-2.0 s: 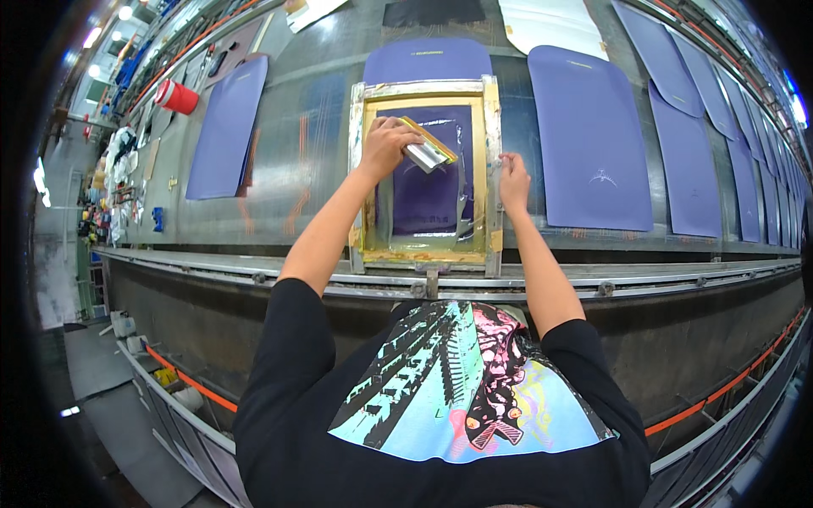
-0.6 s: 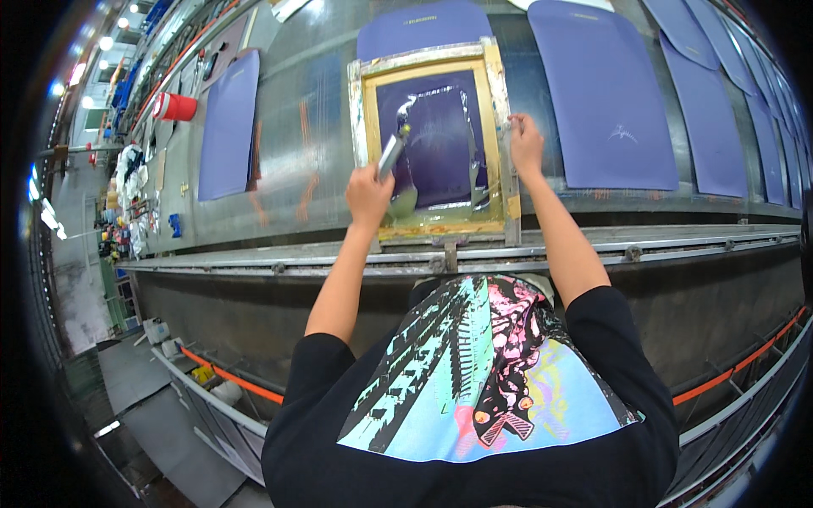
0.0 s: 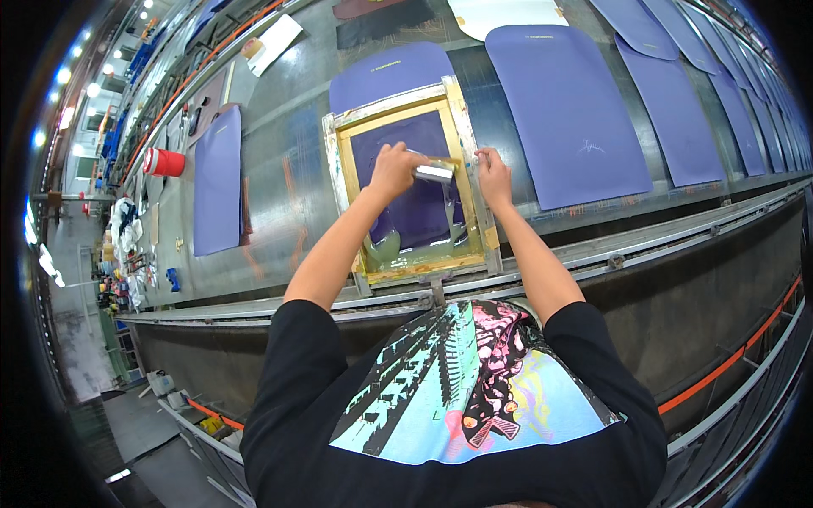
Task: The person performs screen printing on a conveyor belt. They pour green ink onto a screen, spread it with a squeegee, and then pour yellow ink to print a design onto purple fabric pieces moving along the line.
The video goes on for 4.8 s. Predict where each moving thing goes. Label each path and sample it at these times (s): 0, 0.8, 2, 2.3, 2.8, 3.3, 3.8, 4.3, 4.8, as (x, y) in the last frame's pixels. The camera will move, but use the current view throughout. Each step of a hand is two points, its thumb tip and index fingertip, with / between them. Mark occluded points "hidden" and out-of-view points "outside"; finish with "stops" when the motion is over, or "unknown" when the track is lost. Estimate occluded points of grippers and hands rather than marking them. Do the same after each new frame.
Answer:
screen printing frame with purple mesh: (409, 188) (413, 191) (412, 194) (414, 190) (357, 182) (199, 288) (159, 364) (146, 369) (133, 344)
metal-handled squeegee with yellow blade: (432, 169) (423, 236) (423, 284) (366, 244) (304, 250) (198, 336) (184, 400) (167, 398) (143, 368)
left hand: (410, 169)/(427, 164) (409, 246)/(412, 235) (408, 300)/(421, 283) (370, 259)/(360, 254) (282, 260)/(312, 241) (189, 344)/(202, 332) (182, 409)/(187, 402) (165, 407)/(169, 401) (140, 373)/(145, 368)
right hand: (482, 154)/(481, 153) (484, 155)/(483, 154) (482, 154)/(480, 153) (486, 151)/(484, 149) (494, 104)/(492, 97) (217, 216)/(221, 205) (140, 320)/(141, 319) (130, 337)/(132, 336) (124, 317)/(127, 314)

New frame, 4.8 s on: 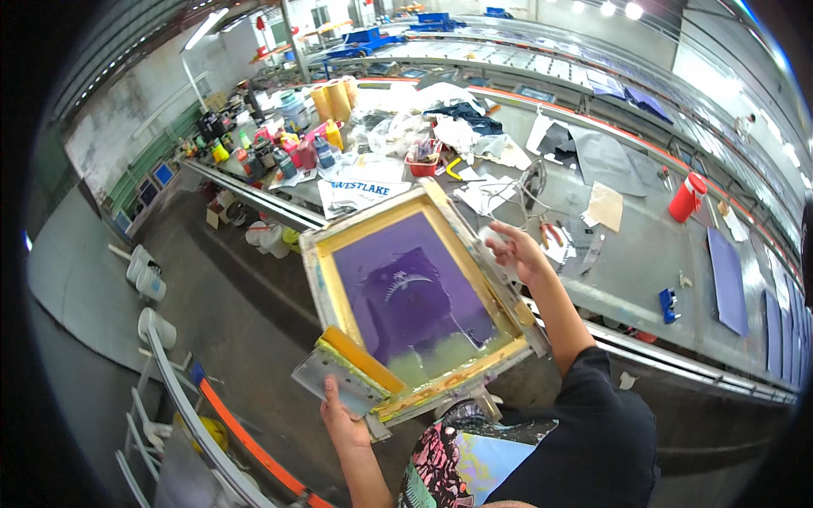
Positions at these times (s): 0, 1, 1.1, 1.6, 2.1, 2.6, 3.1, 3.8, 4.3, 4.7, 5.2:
screen printing frame with purple mesh: (413, 298) (230, 204) (220, 196) (177, 188) (176, 181) (156, 183) (141, 204) (148, 183) (163, 164) (184, 150) (200, 146)
metal-handled squeegee with yellow blade: (346, 373) (187, 229) (183, 220) (158, 211) (154, 194) (142, 200) (129, 221) (136, 199) (151, 175) (176, 150) (194, 141)
left hand: (325, 384)/(332, 370) (179, 228)/(190, 232) (175, 221)/(184, 224) (153, 212)/(159, 214) (149, 195)/(155, 197) (139, 200)/(143, 202) (126, 219)/(129, 223) (133, 198)/(134, 202) (148, 173)/(151, 176) (174, 149)/(177, 151) (193, 139)/(196, 141)
right hand: (498, 224)/(489, 227) (268, 160)/(271, 162) (256, 154)/(258, 156) (197, 150)/(198, 152) (195, 151)/(198, 151) (167, 159)/(167, 160) (142, 185)/(143, 186) (152, 167)/(152, 168) (168, 151)/(169, 152) (187, 144)/(188, 145) (196, 143)/(197, 144)

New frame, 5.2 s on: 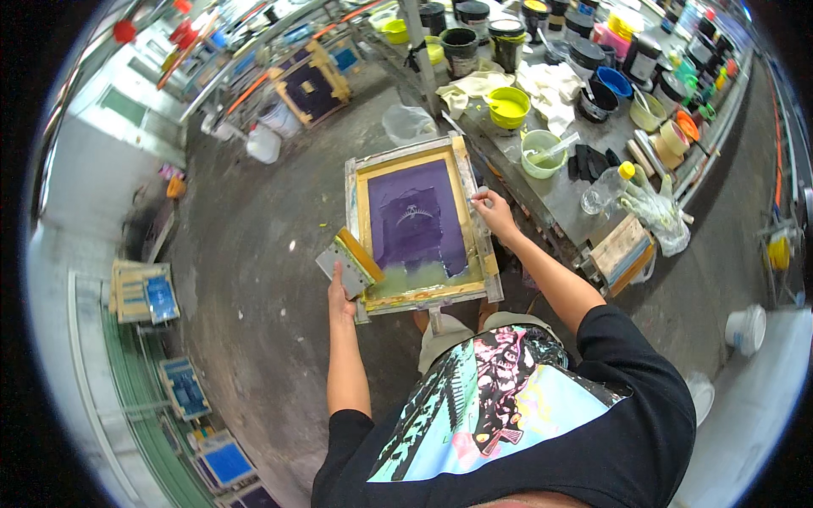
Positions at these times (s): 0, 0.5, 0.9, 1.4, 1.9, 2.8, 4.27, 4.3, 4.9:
screen printing frame with purple mesh: (418, 229) (422, 212) (432, 203) stops
metal-handled squeegee with yellow blade: (349, 263) (352, 222) (370, 211) (403, 213) (534, 223) (565, 224) (401, 161) (402, 160) (399, 225)
plastic cup of pale green ink with stirrer: (542, 154) (542, 154) (542, 154) (542, 154) (542, 154) (455, 188) (288, 282) (289, 282) (304, 253)
left hand: (337, 264)/(347, 261) (339, 219)/(352, 223) (358, 206)/(371, 211) (391, 217)/(395, 201) (509, 188)/(512, 140) (466, 211)/(446, 185) (304, 301)/(291, 288) (304, 302)/(291, 289) (317, 275)/(309, 257)
right hand: (472, 202)/(475, 199) (471, 204)/(478, 202) (489, 239)/(496, 232) (413, 221)/(420, 194) (538, 243)/(551, 234) (573, 236)/(564, 228) (413, 160)/(402, 156) (414, 160)/(403, 156) (405, 229)/(394, 230)

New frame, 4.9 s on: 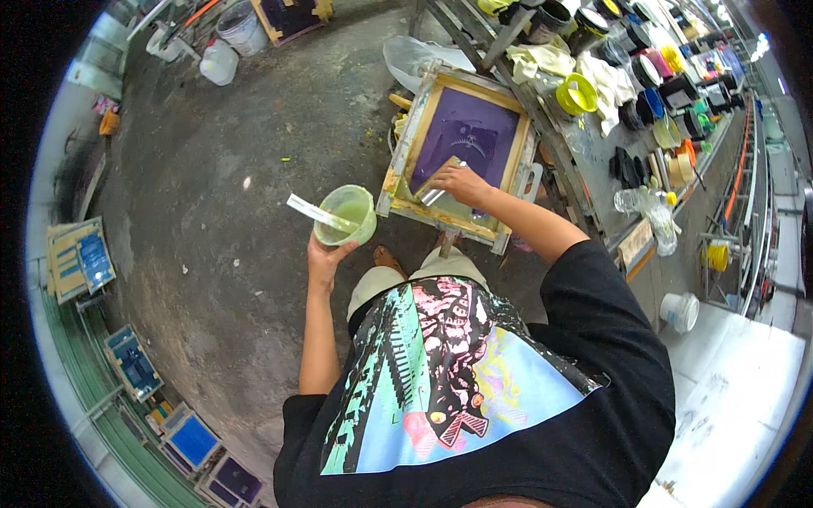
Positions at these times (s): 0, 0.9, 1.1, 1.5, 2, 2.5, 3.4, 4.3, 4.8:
metal-handled squeegee with yellow blade: (440, 182) (440, 186) (445, 193) (467, 165) (531, 149) (513, 150) (503, 151) (513, 135) (503, 143)
plastic cup of pale green ink with stirrer: (346, 216) (372, 228) (382, 226) (424, 198) (482, 154) (476, 137) (430, 131) (440, 134) (443, 103)
left hand: (357, 243)/(334, 215) (383, 249)/(364, 223) (392, 246)/(371, 218) (421, 222)/(408, 186) (479, 187)/(461, 140) (473, 166)/(443, 120) (432, 166)/(393, 121) (443, 166)/(405, 121) (443, 137)/(403, 87)
right hand: (446, 188)/(432, 186) (443, 185)/(440, 172) (448, 190)/(442, 182) (484, 160)/(480, 147) (541, 181)/(565, 164) (525, 182)/(531, 161) (533, 171)/(524, 152) (529, 157)/(543, 135) (517, 165)/(527, 146)

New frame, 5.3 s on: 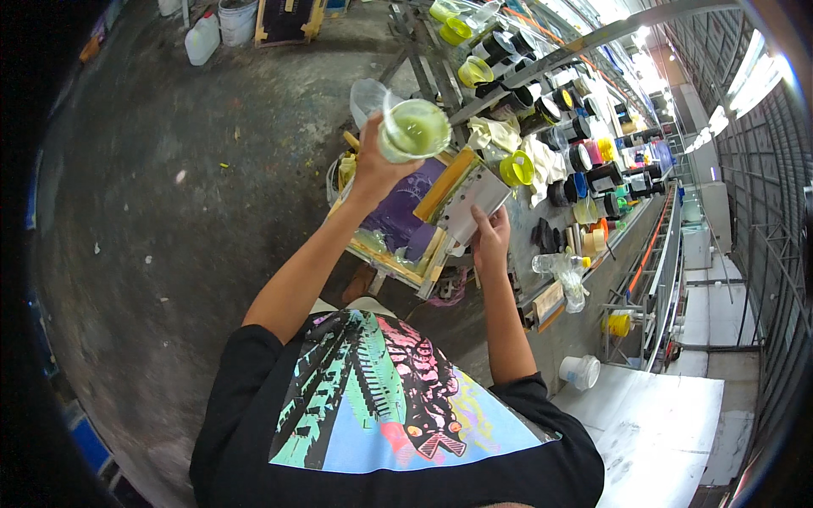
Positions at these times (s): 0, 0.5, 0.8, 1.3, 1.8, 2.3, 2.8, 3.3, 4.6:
metal-handled squeegee with yellow blade: (462, 196) (472, 201) (477, 206) (491, 209) (481, 200) (472, 219) (412, 195) (367, 207) (385, 235)
plastic cup of pale green ink with stirrer: (413, 132) (418, 160) (442, 172) (455, 186) (408, 172) (417, 158) (325, 167) (279, 207) (323, 243)
left hand: (420, 162)/(394, 114) (427, 186)/(407, 138) (448, 193)/(438, 146) (458, 213)/(449, 158) (416, 200)/(395, 153) (416, 184)/(404, 137) (340, 192)/(311, 155) (297, 230)/(266, 198) (334, 264)/(312, 235)
right hand: (477, 206)/(480, 199) (478, 214)/(467, 213) (488, 210)/(475, 214) (498, 206)/(487, 208) (485, 217)/(468, 210) (476, 231)/(459, 229) (424, 207)/(427, 199) (381, 206)/(369, 202) (388, 232)/(383, 218)

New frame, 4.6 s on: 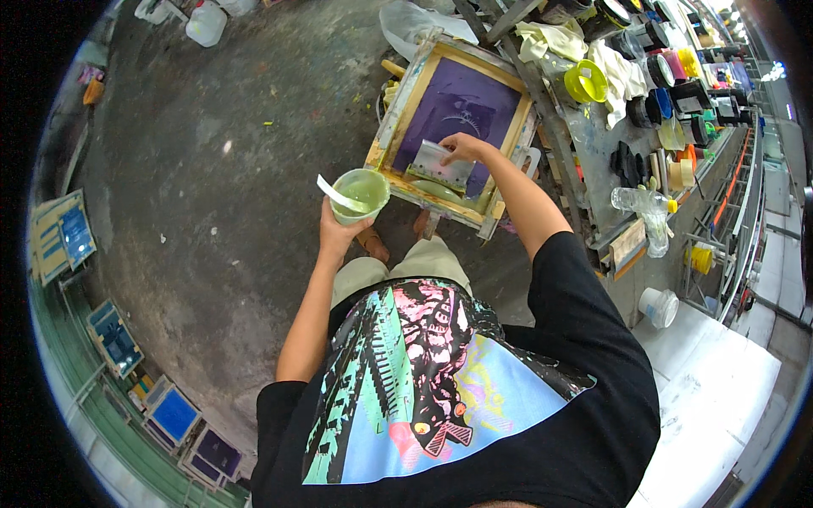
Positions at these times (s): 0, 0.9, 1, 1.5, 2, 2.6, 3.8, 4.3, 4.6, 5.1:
metal-handled squeegee with yellow blade: (440, 169) (538, 142) (546, 140) (542, 140) (535, 144) (541, 120) (523, 118) (498, 139) (489, 132) (429, 167)
plastic cup of pale green ink with stirrer: (358, 197) (468, 152) (471, 140) (468, 111) (429, 105) (400, 102) (410, 111) (393, 65) (366, 48) (280, 140)
left hand: (373, 219)/(347, 189) (471, 188)/(461, 129) (479, 179)/(465, 116) (491, 149)/(454, 84) (459, 140)/(413, 74) (430, 142)/(382, 83) (433, 138)/(382, 86) (424, 94)/(364, 35) (397, 77)/(328, 38) (308, 162)/(262, 135)
right hand: (442, 166)/(437, 150) (553, 176)/(579, 152) (556, 182)/(593, 162) (542, 179)/(569, 162) (542, 168)/(553, 149) (551, 154)/(576, 132) (535, 150)/(564, 121) (512, 161)/(525, 141) (498, 153)/(507, 126) (443, 177)/(437, 161)

